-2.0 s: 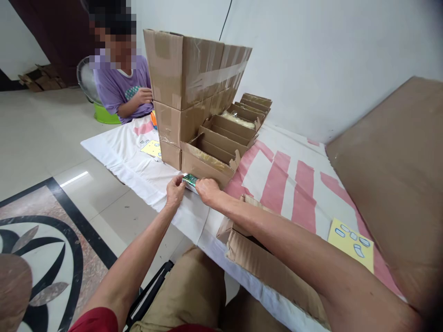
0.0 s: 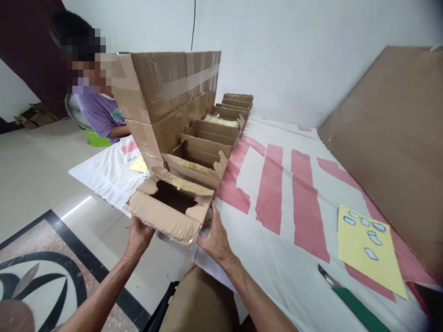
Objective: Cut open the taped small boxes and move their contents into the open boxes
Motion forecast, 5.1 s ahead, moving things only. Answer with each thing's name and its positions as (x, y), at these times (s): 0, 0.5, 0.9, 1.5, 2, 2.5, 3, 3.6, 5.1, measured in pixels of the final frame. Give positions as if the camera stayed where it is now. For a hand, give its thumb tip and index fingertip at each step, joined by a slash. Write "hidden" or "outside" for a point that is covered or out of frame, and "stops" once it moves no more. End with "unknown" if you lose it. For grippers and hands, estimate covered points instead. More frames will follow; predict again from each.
open cardboard box with torn flaps: (171, 205) (181, 196) stops
open cardboard box: (197, 161) (204, 154) stops
open cardboard box: (213, 136) (219, 129) stops
left hand: (161, 218)/(148, 206) (171, 207)/(159, 197) (175, 209)/(162, 200) (178, 217)/(167, 208) (149, 258)/(151, 241) (109, 211)/(117, 177) (122, 204)/(136, 175) (166, 240)/(160, 223) (192, 217)/(184, 211)

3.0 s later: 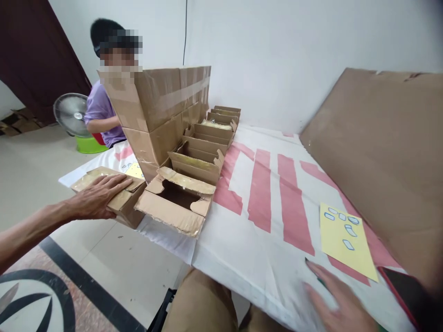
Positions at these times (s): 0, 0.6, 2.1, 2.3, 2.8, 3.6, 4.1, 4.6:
open cardboard box with torn flaps: (177, 201) (177, 201) (180, 200) (181, 195) (190, 176) (194, 167) (192, 172) (192, 172)
open cardboard box: (198, 160) (198, 160) (198, 160) (199, 157) (203, 148) (208, 141) (205, 144) (205, 144)
open cardboard box: (212, 136) (212, 136) (213, 136) (214, 135) (217, 128) stops
open cardboard box: (221, 121) (221, 121) (223, 122) (223, 121) (225, 117) stops
small taped cardboard box: (114, 196) (112, 195) (112, 195) (112, 195) (112, 195) (112, 195) (112, 195) (148, 210)
left hand: (118, 210)/(132, 181) (164, 244)/(157, 228) (189, 220)/(180, 215) (191, 216)/(182, 211) unknown
right hand: (306, 281)/(303, 267) (205, 236)/(214, 210) unknown

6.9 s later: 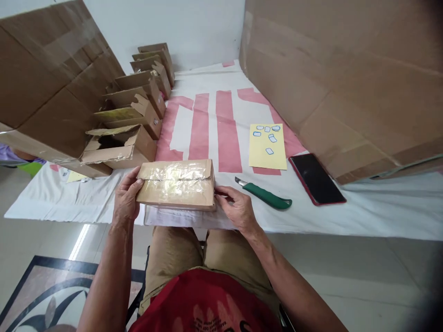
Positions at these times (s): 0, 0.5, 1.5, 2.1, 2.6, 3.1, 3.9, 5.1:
small taped cardboard box: (176, 184) (178, 185) (184, 187) (195, 185) (179, 184) (176, 184) (173, 185) (179, 184)
green utility knife: (264, 195) (264, 195) (264, 195) (264, 195) (264, 195) (257, 190) (164, 172) (240, 167)
small blue-edged white sticker: (212, 184) (226, 186) (258, 144) stops
left hand: (145, 178)/(140, 169) (147, 178)/(142, 169) (146, 177)/(146, 172) (155, 221)/(141, 200) (141, 206)/(137, 196) (137, 185)/(137, 176) (138, 184)/(142, 172) (142, 186)/(144, 175)
right hand: (218, 195)/(212, 191) (231, 187)/(227, 188) (255, 141)/(260, 145) (246, 188)/(230, 174) (219, 194)/(214, 180) (261, 196)/(261, 187) (163, 173)/(172, 174) (239, 167)/(248, 174)

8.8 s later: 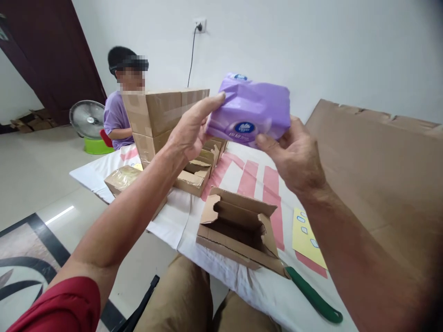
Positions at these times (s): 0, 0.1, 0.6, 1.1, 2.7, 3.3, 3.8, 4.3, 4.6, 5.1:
open cardboard box with torn flaps: (194, 176) (194, 176) (194, 176) (194, 176) (202, 154) stops
open cardboard box: (199, 152) (199, 152) (199, 152) (199, 152) (211, 142) stops
small taped cardboard box: (239, 231) (239, 231) (239, 231) (239, 231) hidden (197, 184) (185, 173) stops
small taped cardboard box: (125, 182) (125, 182) (125, 182) (125, 182) (125, 182) (125, 182) (125, 182) (139, 187) (142, 195) (232, 232)
green utility knife: (311, 295) (311, 295) (311, 295) (311, 295) (311, 295) (311, 295) (311, 295) (311, 295) (299, 287) (325, 281)
purple tissue pack: (249, 111) (211, 153) (167, 204) hidden (194, 171) hidden hidden hidden hidden hidden
left hand: (218, 96)/(225, 100) (194, 151)/(195, 146) (156, 206)/(157, 210) unknown
right hand: (251, 136)/(262, 115) (218, 172)/(226, 146) (176, 224)/(173, 190) (195, 220)/(191, 203) unknown

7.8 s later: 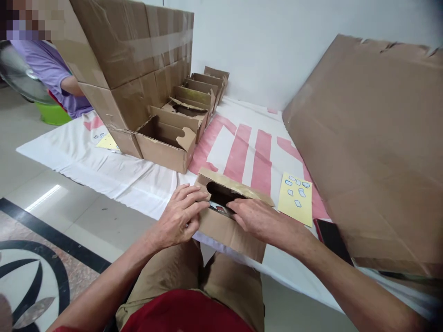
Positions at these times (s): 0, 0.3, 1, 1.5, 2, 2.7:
small taped cardboard box: (232, 214) (232, 213) (233, 212) (233, 208) (234, 203) (234, 203)
white plastic pouch: (220, 208) (224, 210) (274, 189) (247, 216) (324, 14) (151, 172)
left hand: (192, 213)/(211, 208) (193, 211)/(208, 208) (199, 209)/(201, 185) (203, 194)/(203, 183) outside/(237, 9) (134, 170)/(127, 173)
right hand: (233, 213)/(227, 214) (242, 215)/(231, 213) (321, 193)/(299, 184) (289, 224)/(275, 175) outside (166, 166)/(168, 164)

